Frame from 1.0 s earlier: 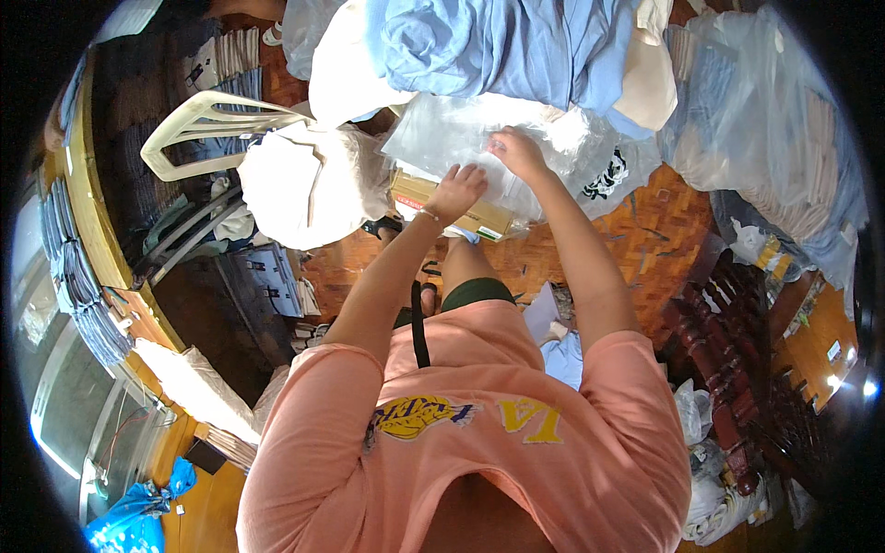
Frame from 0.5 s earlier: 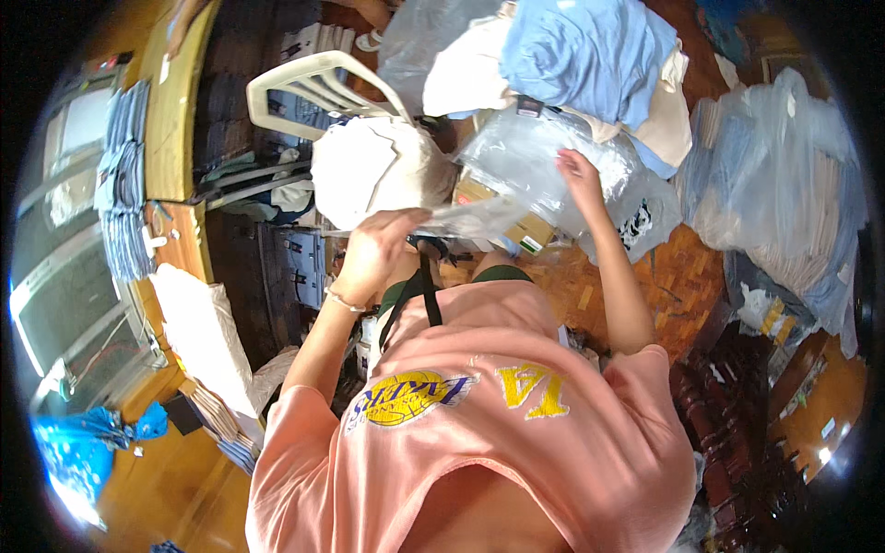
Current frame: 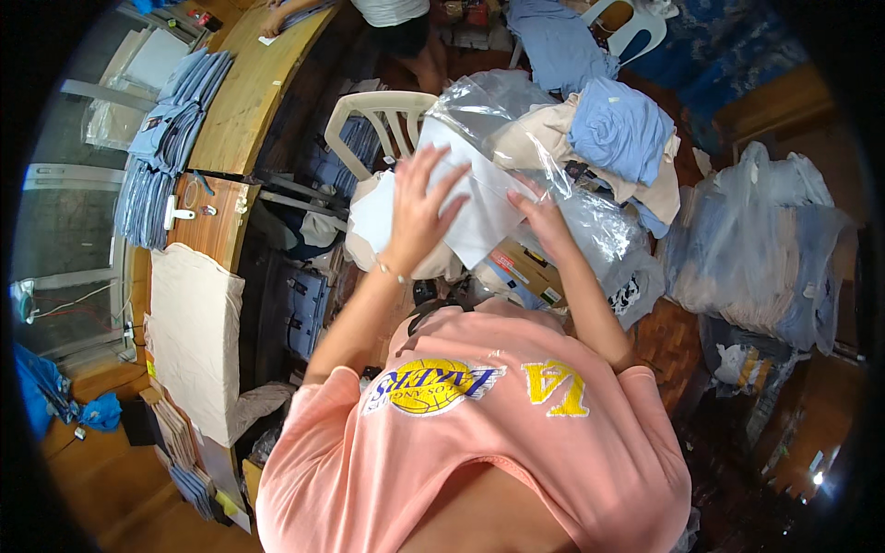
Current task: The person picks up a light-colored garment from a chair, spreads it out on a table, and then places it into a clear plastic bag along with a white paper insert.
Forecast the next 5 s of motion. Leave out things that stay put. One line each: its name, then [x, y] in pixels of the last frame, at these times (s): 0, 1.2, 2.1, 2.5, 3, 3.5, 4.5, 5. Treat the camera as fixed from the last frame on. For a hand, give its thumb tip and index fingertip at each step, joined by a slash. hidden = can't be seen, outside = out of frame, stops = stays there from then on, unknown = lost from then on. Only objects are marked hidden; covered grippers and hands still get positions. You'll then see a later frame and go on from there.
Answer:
clear plastic bag: [495, 173] [370, 247] [361, 240] [362, 238] [356, 224] [361, 210] [304, 172] [304, 190]
white paper sheet: [470, 194] [381, 268] [388, 258] [378, 257] [384, 251] [392, 249] [298, 192] [306, 220]
left hand: [471, 203]/[474, 168] [368, 191]/[364, 165] [312, 165]/[308, 141] [332, 173]/[332, 169] [285, 137]/[291, 115] [283, 131]/[280, 123] [241, 130]/[265, 125] [238, 145]/[247, 130]
right hand: [507, 194]/[505, 182] [394, 223]/[403, 213] [423, 208]/[427, 199] [410, 205]/[417, 196] [434, 200]/[438, 193] [438, 200]/[442, 193] [385, 125]/[381, 120] [389, 131]/[382, 123]

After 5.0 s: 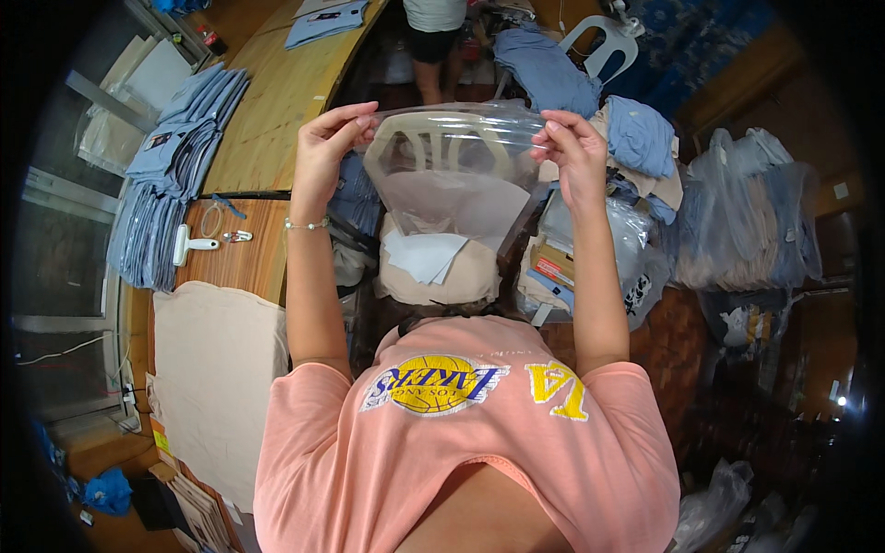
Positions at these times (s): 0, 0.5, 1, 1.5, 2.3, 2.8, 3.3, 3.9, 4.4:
clear plastic bag: [454, 173] [465, 179] [457, 179] [397, 199] [435, 200] [484, 208] [587, 232] [569, 262] [596, 246]
white paper sheet: [454, 206] [464, 209] [458, 207] [388, 219] [440, 238] [479, 247] [418, 126] [418, 247] [412, 255]
left hand: [362, 119]/[371, 105] [371, 127]/[384, 123] [385, 128]/[372, 119] [383, 130]/[375, 109] [416, 163]/[427, 154] [472, 198]/[470, 184] [358, 105]/[358, 111] [381, 270]/[385, 277] [412, 292]/[402, 304]
right hand: [553, 122]/[544, 115] [574, 145]/[566, 141] [573, 162]/[557, 155] [431, 159]/[425, 158] [480, 165]/[472, 165] [498, 184]/[499, 178] [596, 258]/[592, 252] [617, 298]/[613, 300] [637, 248]/[639, 251]

